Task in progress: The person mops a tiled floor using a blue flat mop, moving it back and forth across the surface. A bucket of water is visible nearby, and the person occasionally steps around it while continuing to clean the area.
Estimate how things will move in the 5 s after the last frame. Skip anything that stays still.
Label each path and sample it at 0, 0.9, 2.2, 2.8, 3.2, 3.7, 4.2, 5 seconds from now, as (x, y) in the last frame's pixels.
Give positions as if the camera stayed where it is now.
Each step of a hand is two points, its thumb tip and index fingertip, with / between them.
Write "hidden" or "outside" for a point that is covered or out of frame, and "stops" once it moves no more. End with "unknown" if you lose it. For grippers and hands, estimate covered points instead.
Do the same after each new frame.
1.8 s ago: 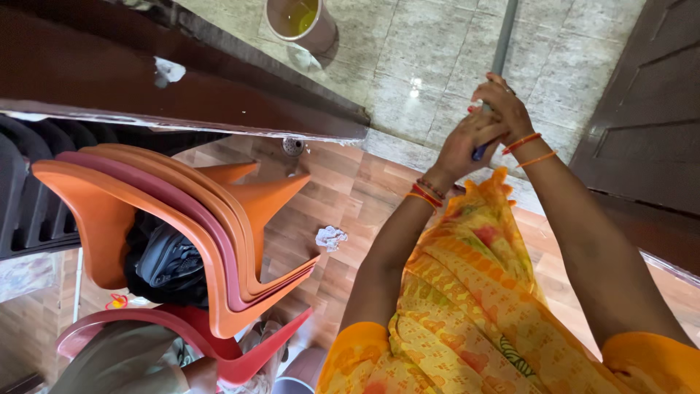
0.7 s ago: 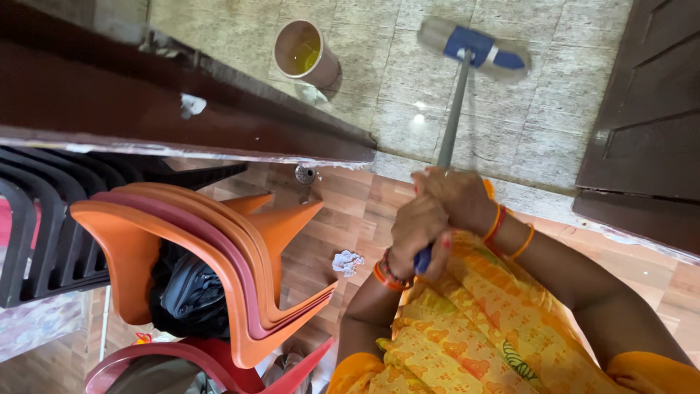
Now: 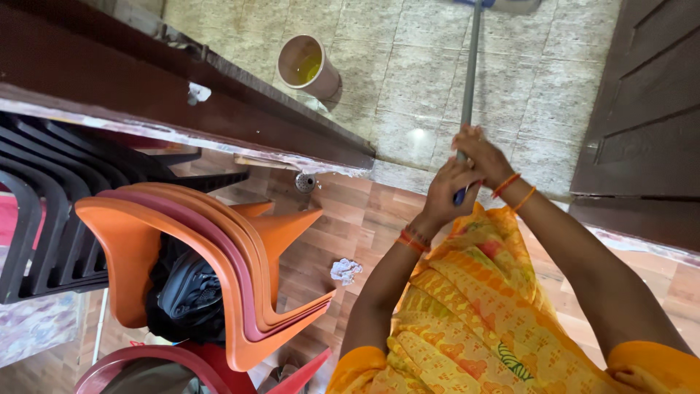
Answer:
blue flat mop with grey handle: (472, 60) (465, 97) (422, 171) (471, 48) (464, 72) (414, 204) (463, 90) (459, 109)
left hand: (478, 184)/(482, 174) (451, 209)/(452, 214) (398, 318)/(396, 315) (462, 173)/(467, 165) (455, 197)/(458, 195) (352, 352)/(367, 340) (453, 198)/(457, 203) (444, 241)/(453, 240)
right hand: (459, 159)/(455, 148) (423, 196)/(431, 192) (390, 283)/(393, 270) (463, 172)/(453, 129) (452, 198)/(445, 156) (375, 313)/(365, 304) (433, 190)/(432, 176) (440, 228)/(431, 198)

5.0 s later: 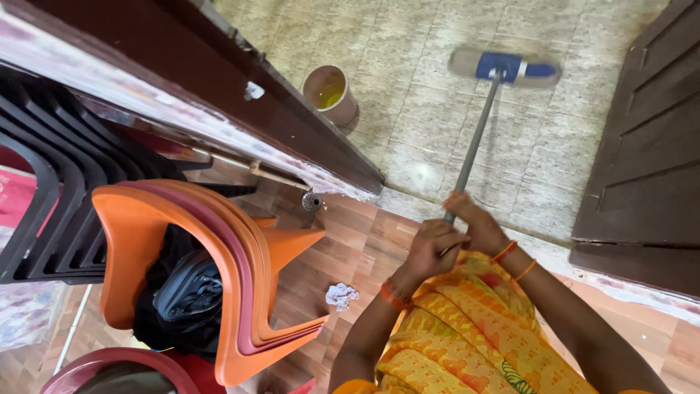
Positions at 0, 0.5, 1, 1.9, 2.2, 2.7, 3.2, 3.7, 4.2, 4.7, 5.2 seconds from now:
blue flat mop with grey handle: (481, 126) (445, 187) (489, 110) (459, 176) (447, 154) (481, 60) (488, 39) (471, 69) (499, 85) (502, 160) (477, 162)
left hand: (458, 240)/(467, 239) (409, 303)/(425, 301) (475, 206)/(486, 196) (432, 293)/(444, 286) (427, 277)/(437, 268) (496, 131)/(495, 124) (499, 132)/(500, 118) (506, 160)/(502, 159) (502, 173)/(511, 168) (575, 246)/(559, 243) (559, 233)/(539, 236)
right hand: (450, 235)/(445, 205) (402, 286)/(409, 272) (443, 191)/(455, 194) (415, 283)/(421, 259) (411, 255)/(417, 246) (504, 145)/(502, 119) (465, 132)/(471, 98) (471, 177)/(449, 168) (477, 197)/(477, 175) (572, 289)/(560, 268) (536, 297)/(539, 285)

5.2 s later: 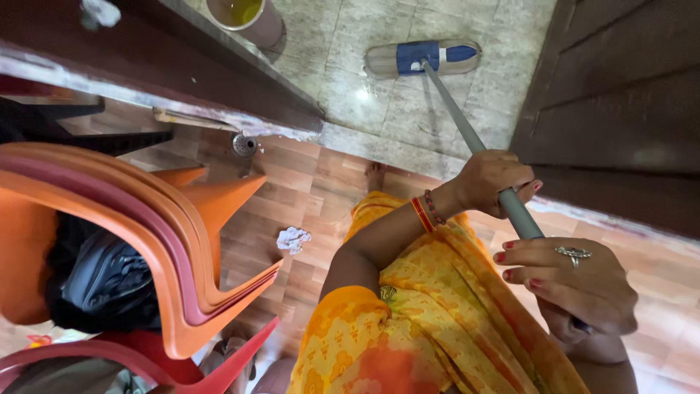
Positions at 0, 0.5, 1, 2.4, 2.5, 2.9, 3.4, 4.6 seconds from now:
blue flat mop with grey handle: (454, 109) outside (435, 96) (410, 52) (425, 74) (515, 188) (529, 87) (599, 177)
left hand: (538, 186)/(516, 190) (441, 76)/(452, 65) (485, 183)/(489, 176) (455, 142)/(454, 133) (482, 157)/(475, 154) (572, 280)/(566, 277) (532, 178)/(525, 178) (600, 290)/(583, 280)
right hand: (529, 282)/(536, 272) (419, 134)/(420, 128) (489, 268)/(488, 263) (449, 209)/(435, 196) (480, 235)/(458, 215) outside/(557, 379) (509, 257)/(503, 232) (589, 331)/(592, 323)

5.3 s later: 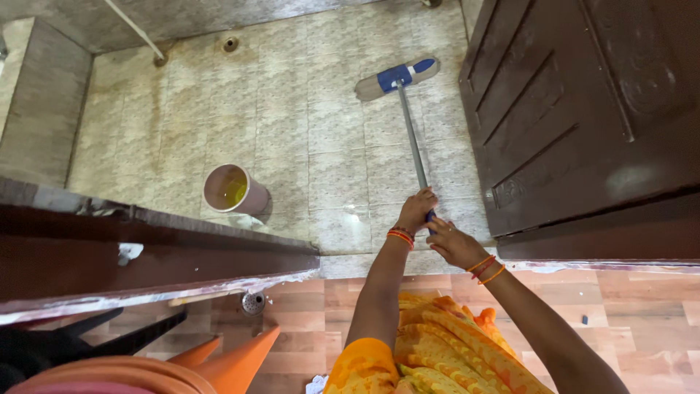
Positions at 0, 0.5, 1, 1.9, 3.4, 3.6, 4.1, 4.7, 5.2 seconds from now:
blue flat mop with grey handle: (410, 131) (436, 210) (452, 254) (404, 164) (375, 140) (380, 157) (420, 274) (363, 160) (363, 147)
left hand: (434, 213)/(437, 204) (487, 286)/(485, 280) (530, 332)/(526, 331) (442, 247)/(445, 237) (403, 224)/(411, 209) (427, 230)/(431, 223) (519, 346)/(512, 341) (429, 226)/(419, 226) (404, 209)/(407, 202)
right hand: (430, 247)/(428, 241) (491, 337)/(477, 325) outside (442, 291)/(435, 274) (422, 268)/(409, 246) (425, 288)/(417, 257) outside (411, 256)/(396, 239) (421, 286)/(414, 255)

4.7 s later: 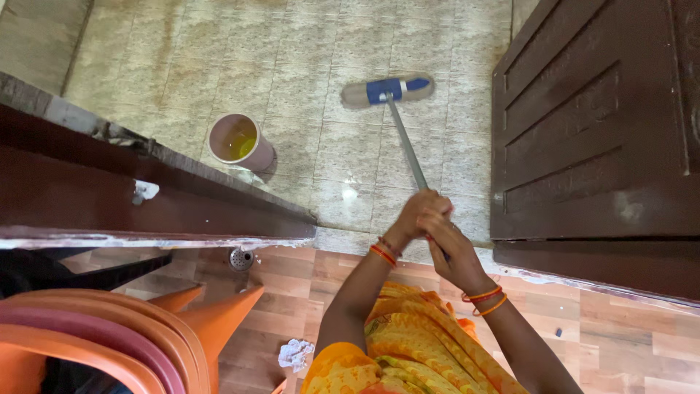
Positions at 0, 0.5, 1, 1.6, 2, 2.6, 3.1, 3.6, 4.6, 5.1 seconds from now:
blue flat mop with grey handle: (404, 138) (400, 124) (440, 254) (398, 166) (391, 127) (404, 195) (393, 197) (374, 128) (475, 235) (442, 129)
left hand: (452, 217)/(442, 216) (426, 196)/(431, 189) (510, 328)/(503, 324) (465, 223)/(463, 216) (410, 169)/(417, 160) (482, 284)/(480, 274) (474, 268)/(467, 268) (417, 205)/(416, 196) (558, 329)/(526, 330) (472, 205)/(464, 205)
right hand: (434, 243)/(424, 224) (437, 274)/(438, 243) outside (430, 255)/(430, 258) (421, 223)/(414, 196) (463, 319)/(446, 297) (443, 337)/(435, 337) (408, 246)/(400, 244) outside (457, 237)/(455, 218)

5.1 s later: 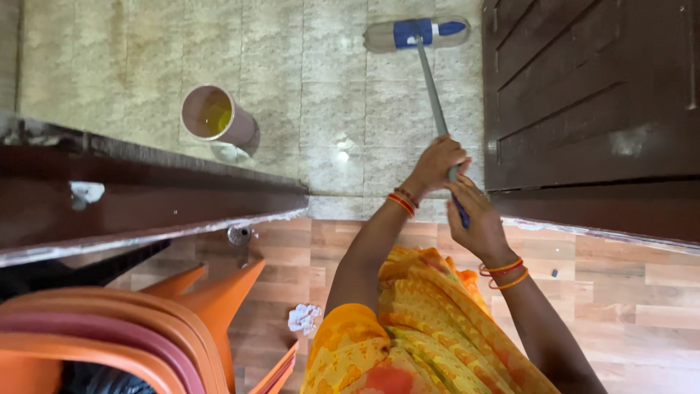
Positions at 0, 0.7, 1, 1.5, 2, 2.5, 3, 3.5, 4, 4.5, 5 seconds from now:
blue flat mop with grey handle: (431, 88) (464, 174) (488, 227) (436, 108) (414, 86) (461, 222) (434, 154) (392, 57) (422, 170) (431, 206) (383, 94)
left hand: (466, 166)/(458, 167) (526, 252)/(512, 248) (569, 332)/(570, 327) (490, 201)/(488, 189) (436, 169)/(443, 157) (538, 295)/(533, 287) (510, 243)/(503, 240) (413, 149)/(421, 135) (487, 254)/(486, 248) (517, 275)/(506, 279) (427, 164)/(423, 163)
right hand: (452, 204)/(449, 184) (531, 314)/(512, 297) outside (475, 219)/(459, 216) (446, 246)/(445, 215) (515, 343)/(503, 337) (471, 290)/(466, 287) (436, 237)/(424, 212) (471, 307)/(467, 280) (486, 380)/(479, 380) (416, 214)/(405, 196)

